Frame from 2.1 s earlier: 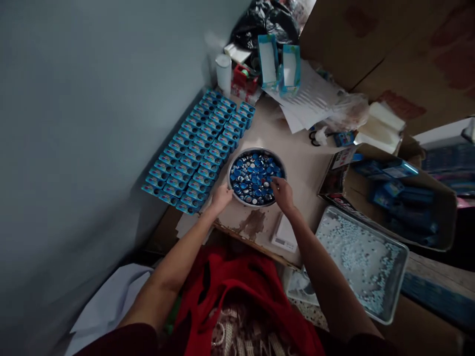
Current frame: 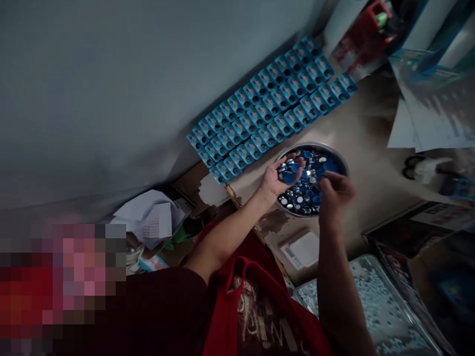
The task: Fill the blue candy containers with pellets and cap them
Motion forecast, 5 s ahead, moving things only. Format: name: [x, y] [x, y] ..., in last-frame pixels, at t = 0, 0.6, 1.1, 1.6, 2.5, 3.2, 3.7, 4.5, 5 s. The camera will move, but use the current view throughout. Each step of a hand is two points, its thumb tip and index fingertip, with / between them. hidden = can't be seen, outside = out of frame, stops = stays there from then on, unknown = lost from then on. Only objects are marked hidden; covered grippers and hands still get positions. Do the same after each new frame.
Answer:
handful of blue and silver caps: [290, 171] [192, 166] [201, 161] [204, 160] [213, 164] [211, 164] [214, 164] [219, 164] [221, 165]
left hand: [283, 159]/[292, 153] [186, 155]/[186, 153] [195, 153]/[194, 151] [198, 153]/[198, 148] [212, 151]/[213, 150] [210, 152]/[217, 149] unknown
right hand: [315, 179]/[316, 174] [230, 177]/[229, 177] [213, 168]/[214, 168] [236, 171]/[235, 169] [220, 161]/[216, 162] [245, 169]/[245, 162] [231, 167]/[230, 162] [251, 164]/[251, 159] [237, 164]/[228, 162]

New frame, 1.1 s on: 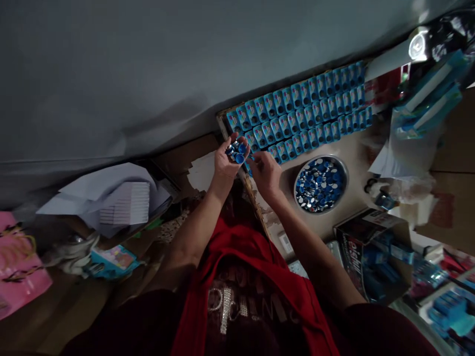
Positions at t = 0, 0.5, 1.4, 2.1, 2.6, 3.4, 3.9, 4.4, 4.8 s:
handful of blue and silver caps: [237, 150] [241, 149] [248, 156] [247, 155] [250, 156] [255, 157] [257, 159] [259, 160] [261, 161]
left hand: [231, 139]/[235, 137] [234, 139]/[239, 135] [250, 142]/[253, 141] [251, 143]/[257, 142] unknown
right hand: [250, 161]/[250, 161] [269, 168]/[268, 166] [259, 155]/[253, 155] [271, 166]/[272, 159] [270, 164]/[266, 158] [276, 163]/[277, 157] [273, 162]/[263, 157] [282, 165]/[277, 163] [283, 159]/[283, 154]

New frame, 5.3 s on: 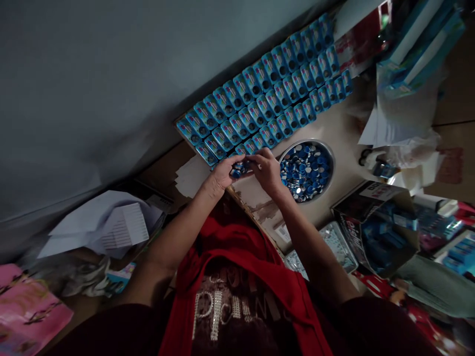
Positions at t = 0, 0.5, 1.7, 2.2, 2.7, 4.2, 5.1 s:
handful of blue and silver caps: [240, 169] [240, 158] [251, 156] [246, 158] hidden [237, 154] [227, 152]
left hand: [245, 155]/[248, 154] [238, 139]/[251, 139] [255, 141]/[261, 137] [245, 140]/[257, 136] unknown
right hand: [251, 161]/[245, 158] [266, 148]/[269, 144] [275, 143]/[272, 141] [269, 140]/[269, 137] [255, 158]/[246, 155] [246, 143]/[240, 140] [258, 123]/[254, 122]

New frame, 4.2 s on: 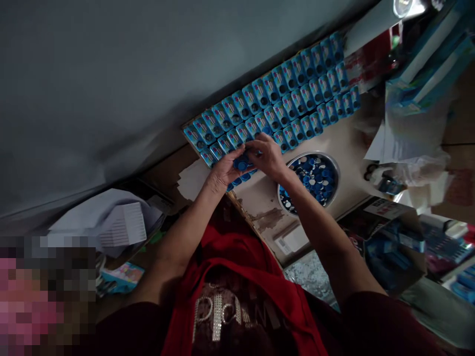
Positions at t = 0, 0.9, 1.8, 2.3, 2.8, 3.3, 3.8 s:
handful of blue and silver caps: [242, 162] [233, 160] [236, 163] [224, 159] [228, 167] [215, 163] [211, 159]
left hand: [246, 144]/[249, 141] [230, 144]/[239, 143] [231, 147]/[241, 144] [219, 141]/[228, 135] [229, 154]/[238, 148] [215, 148]/[222, 142] [207, 140]/[220, 135]
right hand: [252, 152]/[246, 149] [265, 133]/[261, 131] [251, 152]/[248, 150] [250, 131]/[257, 130] [238, 169]/[227, 164] [248, 144]/[245, 142] [247, 142]/[248, 133]

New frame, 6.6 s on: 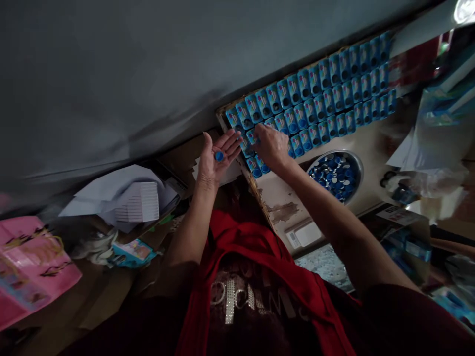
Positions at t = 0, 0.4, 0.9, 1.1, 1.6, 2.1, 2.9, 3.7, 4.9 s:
handful of blue and silver caps: hidden hidden hidden hidden [322, 172] [327, 177] [325, 172] [227, 159] hidden
left hand: [210, 121]/[232, 129] [222, 128]/[229, 133] [247, 141]/[229, 141] [271, 150]/[265, 152] [328, 165]/[326, 167] [336, 164]/[337, 165] [341, 160]/[334, 163] [232, 144]/[233, 151] unknown
right hand: [246, 138]/[247, 137] [241, 155]/[238, 155] [238, 142]/[236, 138] [286, 160]/[282, 160] [327, 172]/[320, 168] [355, 179]/[349, 176] [339, 182]/[338, 179] [241, 126]/[237, 124] [262, 138]/[260, 135]

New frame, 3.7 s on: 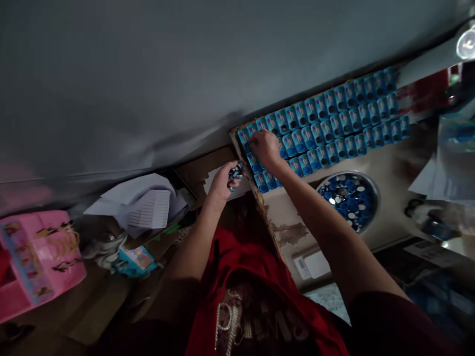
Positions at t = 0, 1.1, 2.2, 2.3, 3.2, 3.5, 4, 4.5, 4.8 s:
handful of blue and silver caps: [236, 173] hidden [264, 164] [263, 169] [250, 152] [253, 152] [258, 154] [259, 150] [263, 151]
right hand: [252, 146]/[248, 144] [270, 156]/[268, 154] [281, 152]/[274, 149] [275, 146]/[270, 146] [269, 135]/[270, 132] [270, 136]/[266, 130] [282, 141]/[275, 140] [272, 122]/[280, 124] [268, 147]/[266, 146]

